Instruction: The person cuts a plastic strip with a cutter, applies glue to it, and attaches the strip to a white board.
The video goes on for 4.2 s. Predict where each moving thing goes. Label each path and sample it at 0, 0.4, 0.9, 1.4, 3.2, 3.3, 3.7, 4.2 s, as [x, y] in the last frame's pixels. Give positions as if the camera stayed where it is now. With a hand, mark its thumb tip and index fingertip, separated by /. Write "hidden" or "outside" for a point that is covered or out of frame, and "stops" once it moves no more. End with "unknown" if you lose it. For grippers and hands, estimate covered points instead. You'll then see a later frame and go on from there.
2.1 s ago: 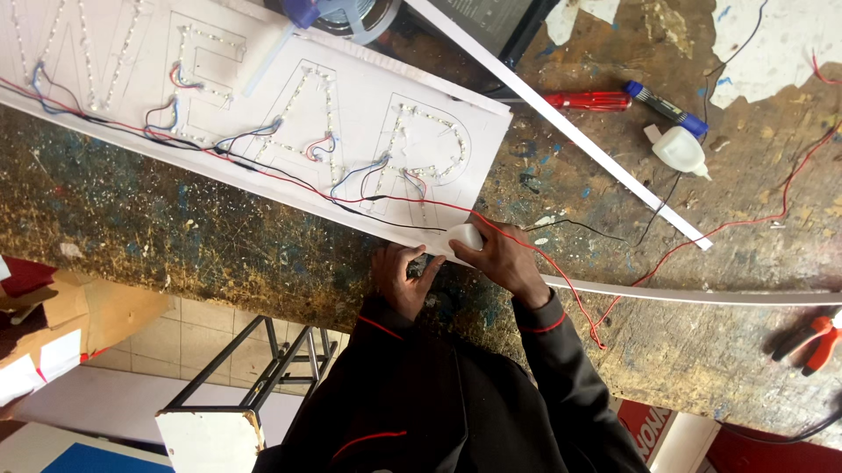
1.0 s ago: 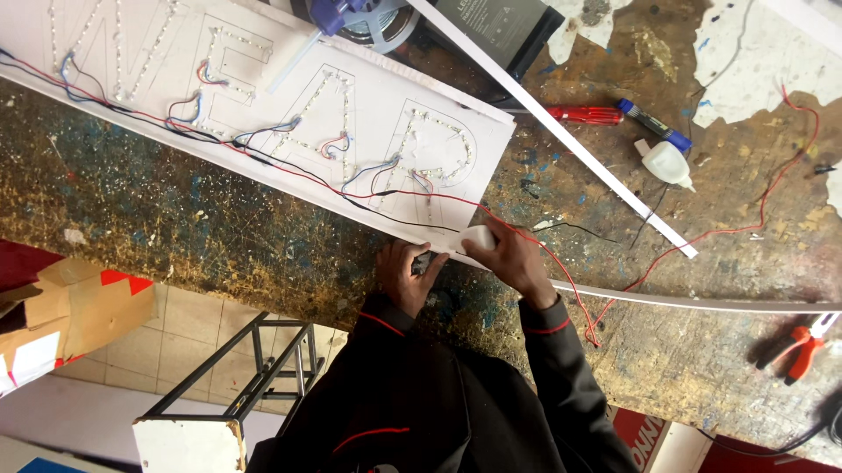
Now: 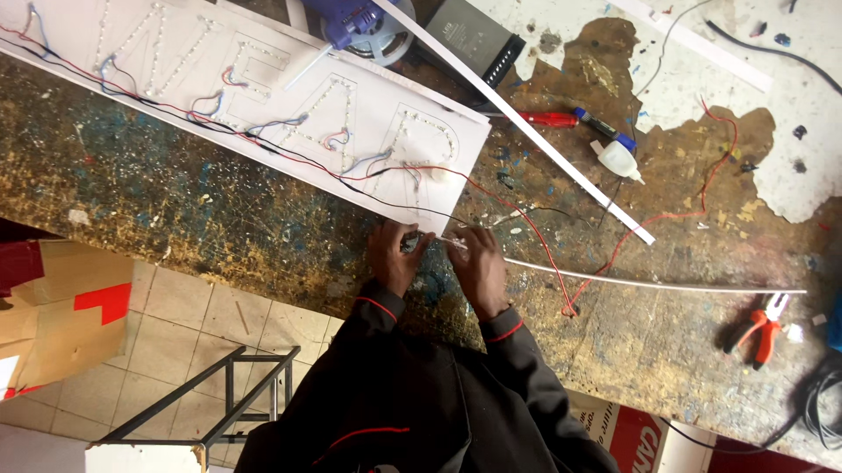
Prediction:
long white plastic strip: [624, 281] [624, 303] [612, 284] [570, 273] [475, 259] stops
left hand: [436, 236]/[416, 227] [435, 236]/[417, 229] [407, 219]/[410, 227] [414, 222]/[411, 228] [266, 160]/[249, 116] [246, 153]/[232, 110] [233, 104]/[233, 70] outside
right hand: [446, 243]/[451, 234] [434, 236]/[438, 237] [435, 240]/[439, 241] [428, 237]/[431, 238] [253, 169]/[253, 130] [200, 157]/[231, 134] [237, 123]/[240, 105] outside

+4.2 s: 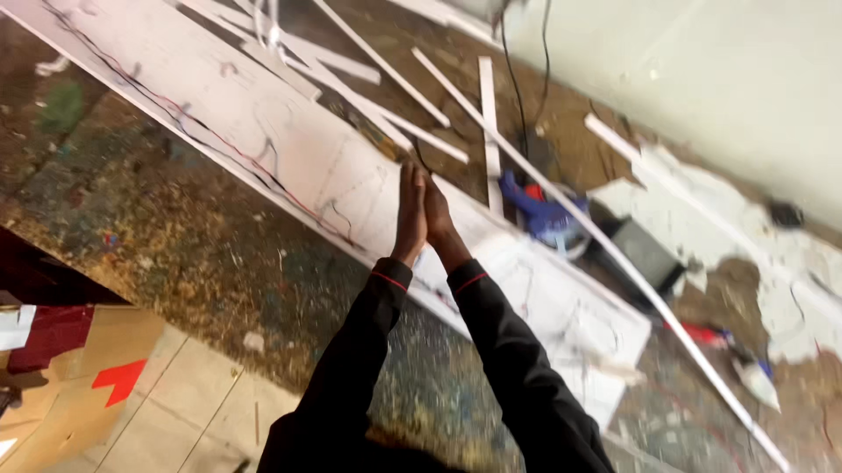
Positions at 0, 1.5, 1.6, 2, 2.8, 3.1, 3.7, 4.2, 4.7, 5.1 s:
yellow and black cutter: [375, 135] [604, 448] [597, 455] [620, 450] [606, 451] [604, 445] stops
long white plastic strip: [645, 457] outside outside outside outside outside outside stops
left hand: [425, 178]/[413, 157] [588, 436]/[594, 429] [591, 437]/[601, 431] [596, 435]/[603, 431] [606, 434]/[603, 431] [605, 431]/[605, 431] [597, 430]/[605, 428] [598, 431]/[606, 429] [602, 434]/[606, 430] [606, 432]/[607, 432]
right hand: [423, 183]/[415, 170] [593, 454]/[590, 463] [580, 462]/[585, 469] [611, 451]/[617, 448] [604, 456]/[597, 454] [605, 453]/[600, 450] [605, 454]/[599, 454] [596, 454]/[593, 454] [600, 454]/[596, 455] [601, 451]/[600, 457]

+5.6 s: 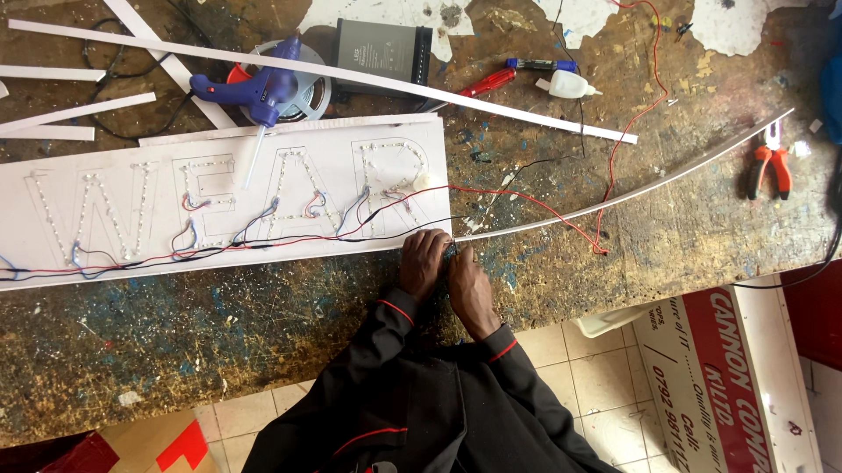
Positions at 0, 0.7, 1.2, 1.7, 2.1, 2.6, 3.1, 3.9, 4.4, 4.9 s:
yellow and black cutter: [454, 251] [452, 251] [447, 251] [447, 257] [484, 268] [523, 249] [511, 244] [539, 257] stops
long white plastic strip: [629, 196] [634, 192] [637, 197] [637, 180] [631, 184] [634, 183] [591, 204] [323, 280] [226, 284] [123, 198]
left hand: [450, 242]/[450, 241] [452, 243]/[450, 240] [451, 242]/[450, 238] [451, 241]/[447, 241] [455, 248]/[466, 242] [474, 260]/[484, 241] [431, 257]/[439, 255] [175, 290]/[161, 284] [109, 285]/[75, 283] [82, 214]/[73, 204]
right hand: [453, 261]/[456, 264] [452, 260]/[458, 264] [451, 263]/[457, 261] [454, 269]/[462, 259] [478, 278]/[491, 282] [515, 269]/[546, 248] [504, 261]/[516, 242] [315, 273]/[311, 265] [193, 286]/[196, 274] [118, 205]/[124, 200]

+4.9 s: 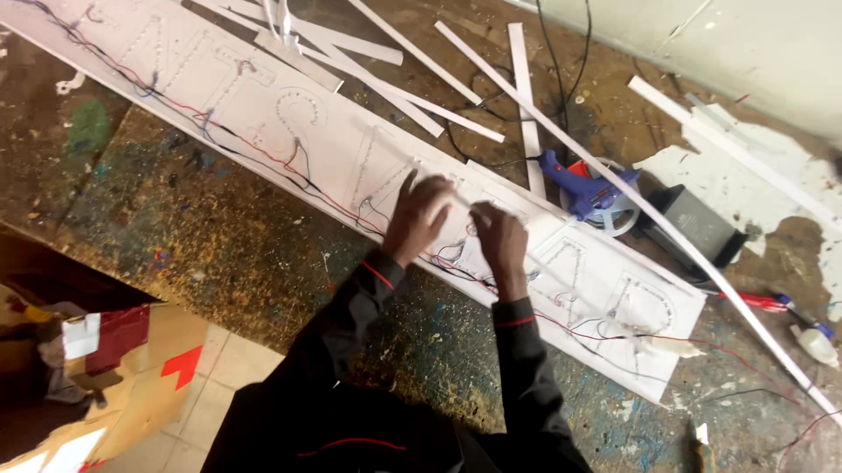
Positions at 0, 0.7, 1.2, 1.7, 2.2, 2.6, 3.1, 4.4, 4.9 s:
small white glue bottle: [671, 346] [671, 346] [671, 346] [671, 346] [671, 346] [671, 346] [693, 357] [438, 219] [438, 219]
long white plastic strip: [480, 213] [434, 168] stops
short white plastic strip: [300, 62] [284, 49] [337, 112] [396, 205] [504, 292] [623, 342] [619, 319] [403, 227] [415, 239]
left hand: [446, 205]/[452, 196] [338, 91]/[343, 84] [363, 126]/[362, 115] [411, 218]/[414, 218] [524, 308]/[535, 308] [639, 359]/[638, 357] [634, 340]/[640, 329] [409, 234]/[407, 236] [405, 234]/[404, 239]
right hand: [473, 214]/[471, 210] [415, 141]/[418, 136] [354, 121]/[362, 122] [414, 230]/[417, 231] [531, 317]/[534, 319] [655, 372]/[639, 373] [689, 351]/[695, 362] [442, 241]/[454, 213] [433, 256]/[434, 254]

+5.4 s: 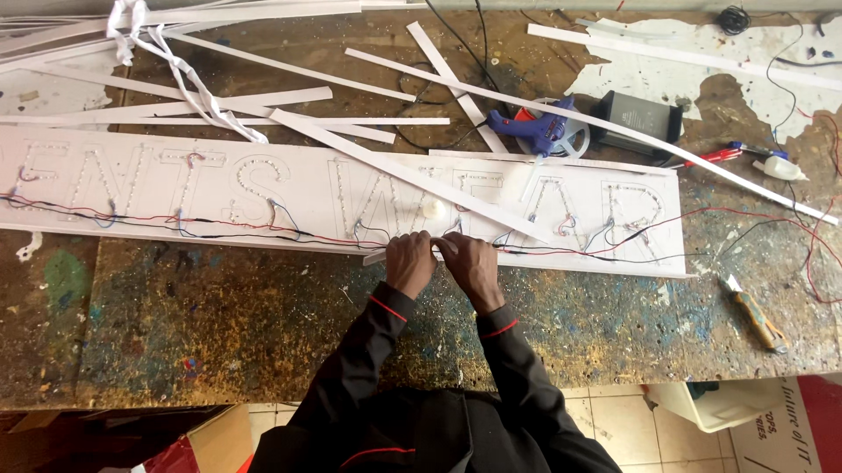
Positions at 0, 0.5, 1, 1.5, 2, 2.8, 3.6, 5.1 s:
small white glue bottle: [433, 210] [433, 210] [433, 210] [440, 228] [443, 240] [443, 247] [469, 241] [483, 218]
short white plastic strip: [434, 246] [462, 230] [433, 243] [410, 219] [425, 223] [429, 227] [428, 234] [418, 236]
white plastic strip offcut: [375, 258] [366, 244] [358, 230] stops
left hand: [427, 249]/[425, 251] [404, 225]/[401, 226] [418, 240]/[418, 238] [390, 234]/[394, 231] [404, 233]/[410, 228] [405, 238]/[416, 233] [405, 243]/[415, 239] [394, 235]/[401, 231]
right hand: [437, 244]/[441, 247] [462, 237]/[460, 229] [447, 223]/[449, 219] [428, 234]/[442, 226] [434, 243]/[447, 241] [433, 249]/[445, 248] [459, 246]/[472, 246] [472, 227]/[488, 213]

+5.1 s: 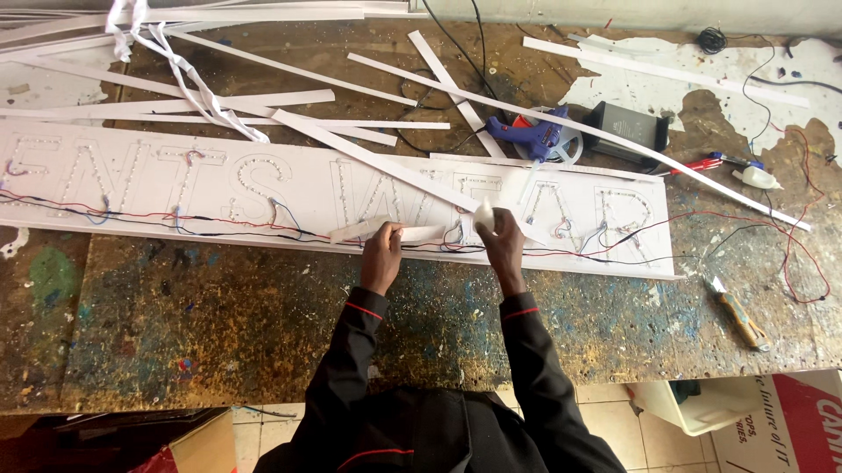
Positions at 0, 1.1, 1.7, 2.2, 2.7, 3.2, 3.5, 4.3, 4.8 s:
short white plastic strip: [421, 234] [440, 252] stops
left hand: [397, 232]/[404, 229] [417, 255]/[422, 252] [423, 255]/[420, 257] [427, 255]/[423, 256] [430, 262]/[431, 256] stops
right hand: [474, 225]/[489, 212] [461, 252]/[460, 255] [459, 257]/[459, 259] [445, 263]/[450, 256] [441, 260]/[450, 262] [445, 263]/[453, 259] [453, 265]/[453, 255] [453, 261]/[453, 259] [453, 255]/[456, 255]

